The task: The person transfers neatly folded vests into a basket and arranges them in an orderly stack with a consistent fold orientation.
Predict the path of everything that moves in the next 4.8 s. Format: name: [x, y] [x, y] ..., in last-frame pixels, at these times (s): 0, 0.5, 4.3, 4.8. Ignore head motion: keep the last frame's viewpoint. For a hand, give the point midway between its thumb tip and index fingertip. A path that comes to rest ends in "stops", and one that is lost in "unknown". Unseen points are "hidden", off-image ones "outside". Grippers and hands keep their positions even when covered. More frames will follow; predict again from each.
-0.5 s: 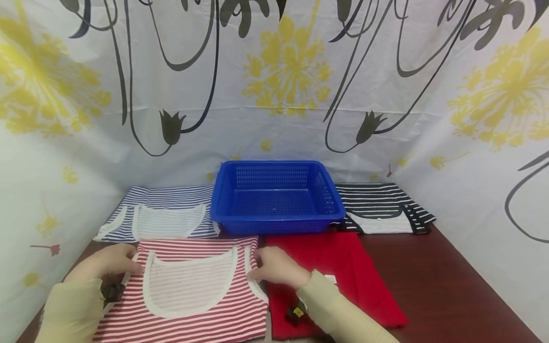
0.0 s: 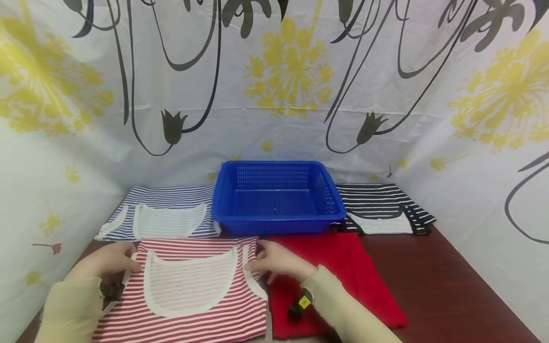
red and white striped vest: [189, 287] [190, 286] [183, 276] [191, 265]
right hand: [254, 255] [251, 260] [244, 263] [252, 248]

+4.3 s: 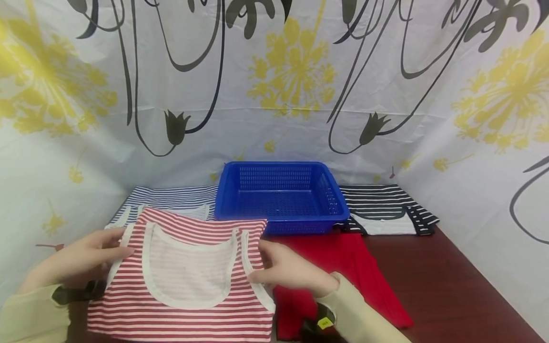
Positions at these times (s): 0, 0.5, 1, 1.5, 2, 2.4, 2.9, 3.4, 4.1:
red and white striped vest: [187, 276] [195, 266] [212, 250] [225, 241] [233, 238] [241, 242] [258, 237] [272, 219] [277, 197]
right hand: [249, 264] [257, 249] [273, 230] [287, 222] [297, 215] [305, 218] [321, 213] [336, 198] [341, 175]

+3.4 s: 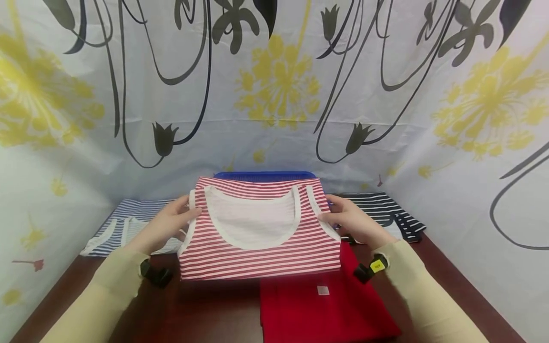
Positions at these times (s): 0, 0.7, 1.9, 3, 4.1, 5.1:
red and white striped vest: [259, 228] [264, 205] [269, 182] [268, 194] [267, 201] [267, 206]
left hand: [206, 201] [212, 176] [222, 154] [228, 168] [233, 179] [233, 185]
right hand: [322, 206] [327, 182] [329, 162] [323, 175] [315, 184] [312, 191]

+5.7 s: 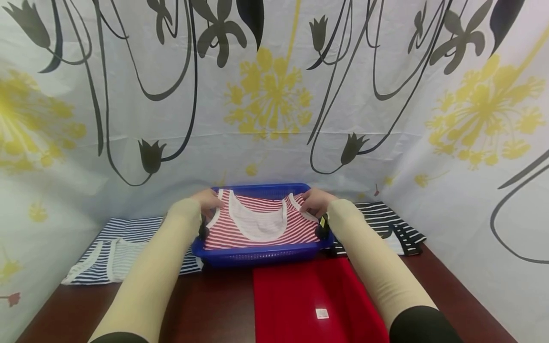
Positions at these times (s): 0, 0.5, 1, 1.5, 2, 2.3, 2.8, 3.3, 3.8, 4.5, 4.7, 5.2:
left hand: [226, 202] [229, 206] [227, 206] [227, 208] [227, 208] [227, 211] [227, 214] [227, 211] [227, 208] [232, 217] stops
right hand: [306, 204] [305, 205] [305, 207] [305, 207] [306, 208] [306, 208] [305, 209] [305, 210] [303, 211] [302, 214] [302, 214] [300, 221]

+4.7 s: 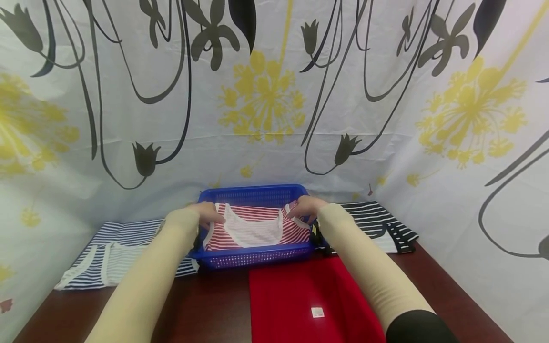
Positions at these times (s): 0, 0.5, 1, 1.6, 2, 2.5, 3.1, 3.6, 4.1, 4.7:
left hand: [226, 219] [228, 222] [230, 219] [231, 198] [235, 234] [256, 287] [258, 292] [261, 285] [258, 277] [257, 277]
right hand: [296, 215] [295, 221] [295, 225] [311, 209] [344, 245] [361, 277] [363, 283] [358, 285] stops

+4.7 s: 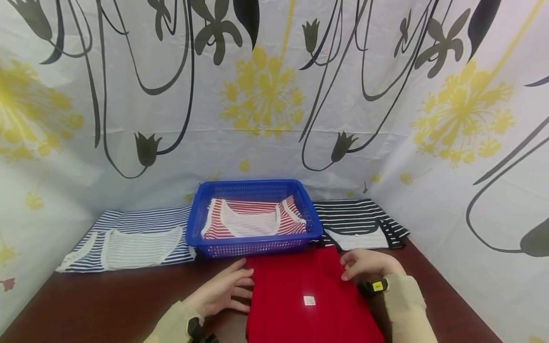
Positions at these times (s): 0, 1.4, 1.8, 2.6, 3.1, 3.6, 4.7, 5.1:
solid red folded vest: [305, 296] [306, 298] [306, 297] [308, 295] [311, 294] [315, 295] [315, 290] [308, 281]
left hand: [253, 266] [268, 290] [262, 289] [267, 293] [270, 292] [272, 295] [268, 291] [259, 280]
right hand: [348, 275] [344, 280] [343, 279] [346, 274] [349, 272] [352, 272] [355, 264] [350, 256]

